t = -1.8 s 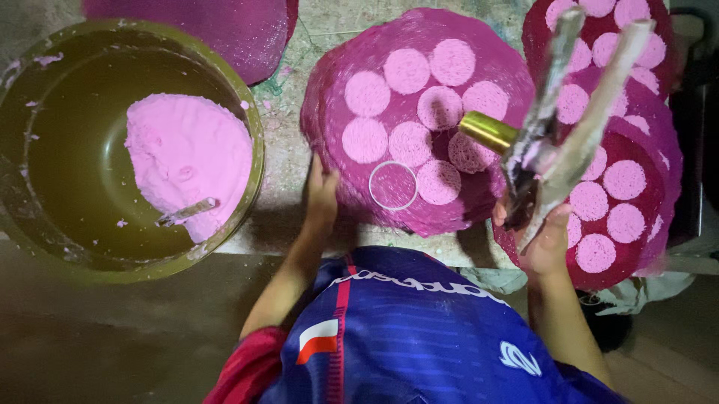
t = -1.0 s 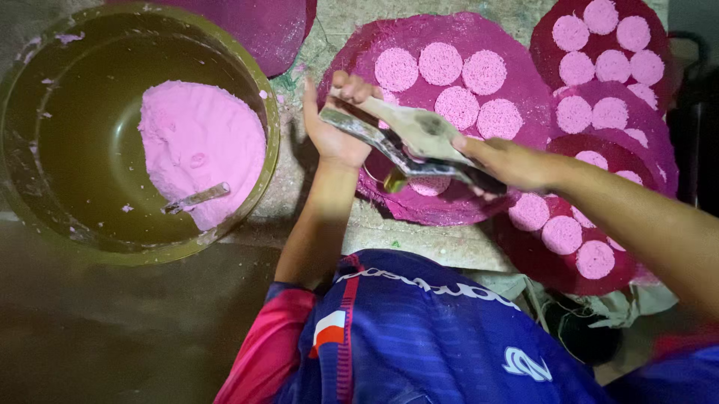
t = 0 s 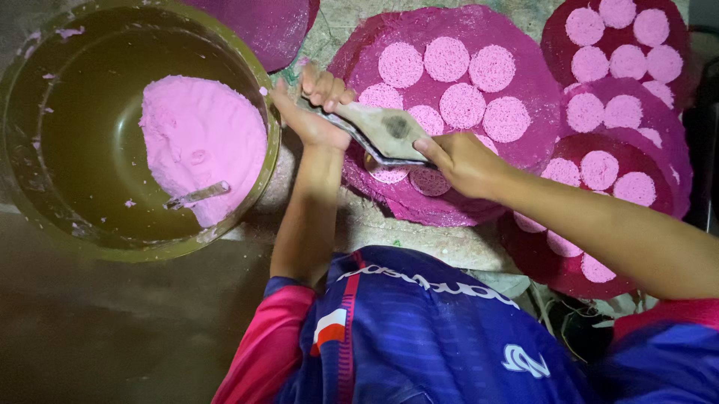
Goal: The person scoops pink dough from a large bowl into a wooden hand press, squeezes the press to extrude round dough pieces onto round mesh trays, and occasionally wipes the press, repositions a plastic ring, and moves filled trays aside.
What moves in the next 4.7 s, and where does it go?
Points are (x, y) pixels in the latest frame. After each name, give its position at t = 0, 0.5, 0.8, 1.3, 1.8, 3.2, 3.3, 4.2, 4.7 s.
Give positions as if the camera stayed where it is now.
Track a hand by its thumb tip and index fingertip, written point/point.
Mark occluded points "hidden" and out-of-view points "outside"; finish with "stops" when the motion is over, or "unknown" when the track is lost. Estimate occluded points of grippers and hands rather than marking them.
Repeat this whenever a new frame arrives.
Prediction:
wooden hand press with brass nozzle: (388, 132) (403, 122) (406, 118) (455, 107) (522, 130) (256, 45) stops
white plastic ring: (388, 164) (388, 164) (388, 164) (392, 158) (392, 159) (296, 212) stops
left hand: (279, 79)/(308, 94) (305, 63)/(324, 79) (306, 68)/(346, 77) (361, 172)/(372, 151) (396, 186)/(369, 126) (305, 219)/(295, 184) (313, 211)/(310, 181) (342, 117)/(337, 120) (338, 99)/(324, 83)
right hand: (418, 141)/(426, 160) (438, 131)/(452, 156) (444, 131)/(448, 145) (488, 140)/(467, 164) (536, 179)/(490, 186) (264, 54)/(265, 53) (308, 55)/(304, 42) (536, 83)/(547, 74) (537, 75)/(544, 71)

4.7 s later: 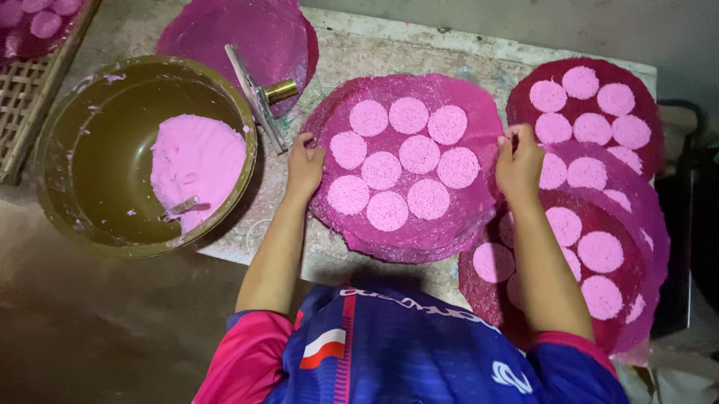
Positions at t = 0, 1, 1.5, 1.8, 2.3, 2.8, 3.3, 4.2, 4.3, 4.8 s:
wooden hand press with brass nozzle: (259, 100) (259, 100) (259, 100) (259, 100) (259, 100) (262, 97) (271, 71) (207, 309) (188, 328) (108, 273)
white plastic ring: (266, 235) (266, 235) (266, 235) (266, 235) (274, 238) (280, 240) (327, 218) (364, 195) (369, 192) (369, 192)
round mesh tray with ten dough pieces: (407, 163) (485, 149) (588, 136) (543, 117) (536, 109) stops
thick stack of round magenta mesh trays: hidden (361, 187) (361, 187) (361, 187) (395, 177) (395, 160) stops
left hand: (324, 143)/(315, 130) (391, 109)/(388, 110) (509, 107)/(505, 107) (480, 84)/(474, 82) (316, 156)/(315, 146) (272, 235)/(263, 225) (319, 220)/(316, 217) (263, 314)/(278, 296) (245, 300)/(258, 288) (122, 288)/(146, 268)
right hand: (502, 134)/(508, 131) (606, 123)/(610, 120) (703, 101)/(708, 104) (647, 88)/(651, 88) (479, 163)/(479, 152) (271, 124)/(283, 109) (290, 85)/(312, 64) (292, 287)/(283, 236) (270, 301)/(278, 252) (236, 231)/(232, 207)

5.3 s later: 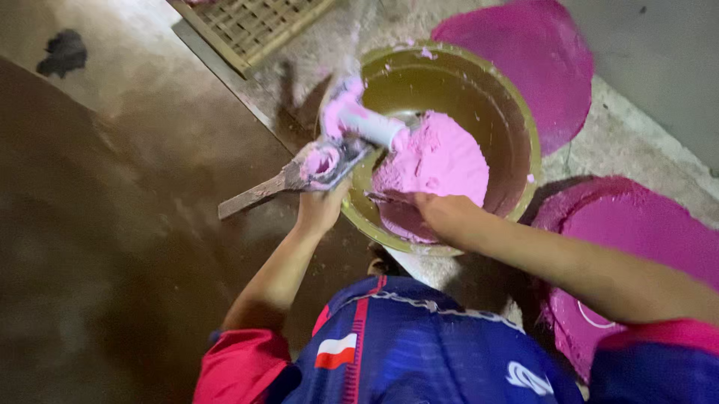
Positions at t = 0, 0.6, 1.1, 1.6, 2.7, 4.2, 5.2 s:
wooden hand press with brass nozzle: (331, 146) (336, 159) (341, 154) (357, 153) (398, 157) (414, 159) (395, 153)
small metal spatula: (395, 198) (393, 162) (448, 187) (472, 232) (446, 164) hidden (414, 150)
left hand: (349, 180)/(349, 163) (360, 175)/(354, 161) (359, 162)/(340, 139) (364, 154)/(359, 140) (403, 171)/(407, 139) (408, 173)/(420, 132) (391, 158)/(391, 107)
right hand: (420, 224)/(420, 196) (431, 166)/(421, 156) (489, 212)/(480, 206) (517, 248)/(495, 229) (502, 204)/(483, 178) (450, 195)/(452, 181) (505, 192)/(485, 164)

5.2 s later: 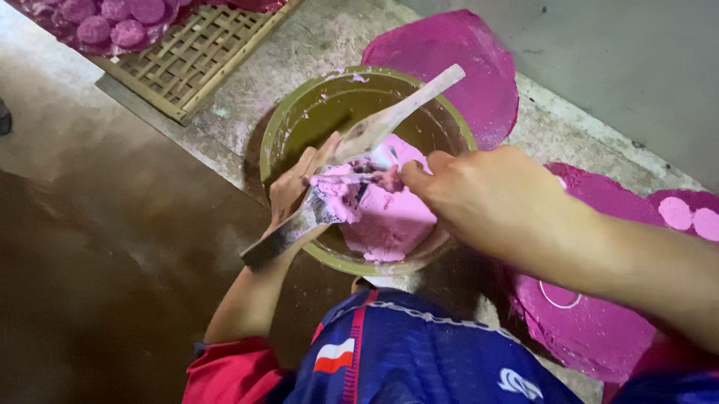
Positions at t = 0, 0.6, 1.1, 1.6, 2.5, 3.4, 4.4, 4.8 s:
wooden hand press with brass nozzle: (343, 180) (342, 185) (322, 143) (324, 129) (518, 287) (634, 326) (590, 287) (582, 265)
small metal spatula: (354, 178) (343, 156) (337, 143) (363, 170) (394, 231) stops
left hand: (342, 183)/(332, 135) (346, 201)/(348, 158) (338, 151)/(324, 132) (336, 148)/(299, 100) (500, 297)/(501, 279) (576, 229)/(646, 202) (529, 199)/(542, 201) (535, 173)/(544, 179)
right hand: (449, 202)/(426, 178) (390, 206)/(383, 189) (397, 203)/(376, 163) (395, 196)/(385, 174) (653, 338)/(644, 259) (702, 380)/(617, 368) (634, 322)/(611, 366) (613, 308)/(595, 336)

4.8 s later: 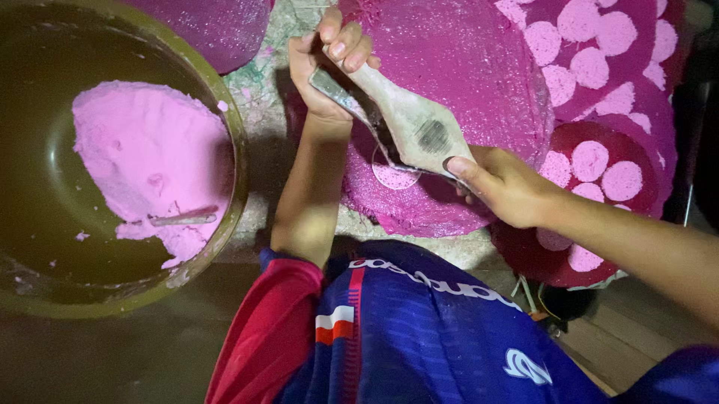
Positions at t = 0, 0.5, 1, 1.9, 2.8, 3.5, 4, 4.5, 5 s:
wooden hand press with brass nozzle: (413, 129) (426, 127) (418, 135) (559, 171) (560, 177) (473, 143) (407, 125) (409, 121) (381, 129)
white plastic ring: (397, 166) (397, 166) (397, 166) (397, 166) (364, 110) (385, 150) (381, 155) stops
left hand: (311, 39)/(322, 44) (326, 45)/(340, 48) (329, 37)/(358, 34) (313, 84)/(293, 54) (368, 125)/(360, 116) (391, 143)/(393, 118) (268, 56)/(304, 71) (293, 62)/(315, 80) (263, 66)/(289, 85)
right hand: (458, 161)/(462, 188) (469, 154)/(475, 188) (465, 177)/(447, 177) (583, 241)/(515, 187) (573, 245)/(511, 192) (518, 202)/(469, 193) (450, 135)/(470, 179) (442, 141)/(470, 157) (417, 146)/(431, 162)

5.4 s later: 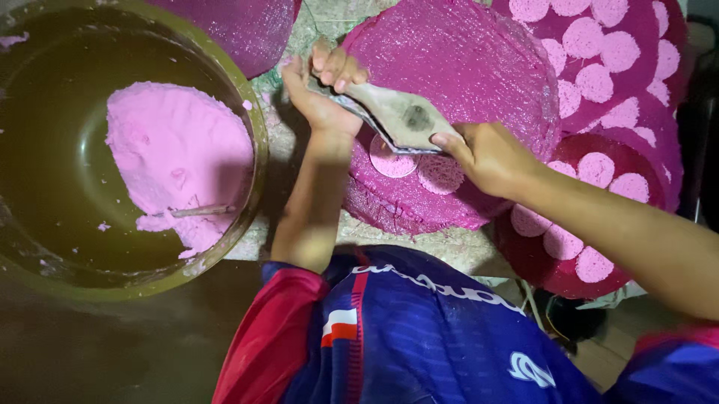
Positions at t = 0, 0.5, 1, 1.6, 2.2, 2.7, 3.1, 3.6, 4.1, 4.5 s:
wooden hand press with brass nozzle: (402, 119) (414, 127) (571, 143) (458, 157) (339, 228) (315, 226) (323, 239) stops
white plastic ring: (393, 155) (393, 155) (390, 149) (379, 103) (371, 90) (589, 130) (583, 176) (487, 169) (445, 97) (450, 99)
thick stack of round magenta mesh trays: (444, 112) (444, 112) (444, 112) (444, 112) (444, 112) (444, 112) (431, 123) (339, 26) (295, 15) (298, 13)
left hand: (299, 57)/(319, 72) (341, 89)/(352, 75) (393, 175)/(374, 101) (432, 233)/(452, 142) (350, 247)/(348, 225) (317, 231)/(306, 214) (336, 121)/(339, 116) (269, 96)/(282, 86) (281, 91)/(266, 95) (441, 103)/(440, 104)
right hand: (440, 134)/(455, 148) (465, 159)/(449, 158) (591, 202)/(533, 183) (494, 177)/(454, 235) (400, 87)/(387, 80) (561, 124)/(570, 123) (551, 179)/(556, 176) (481, 172)/(485, 169) (417, 115)/(427, 95) (447, 99)/(438, 99)

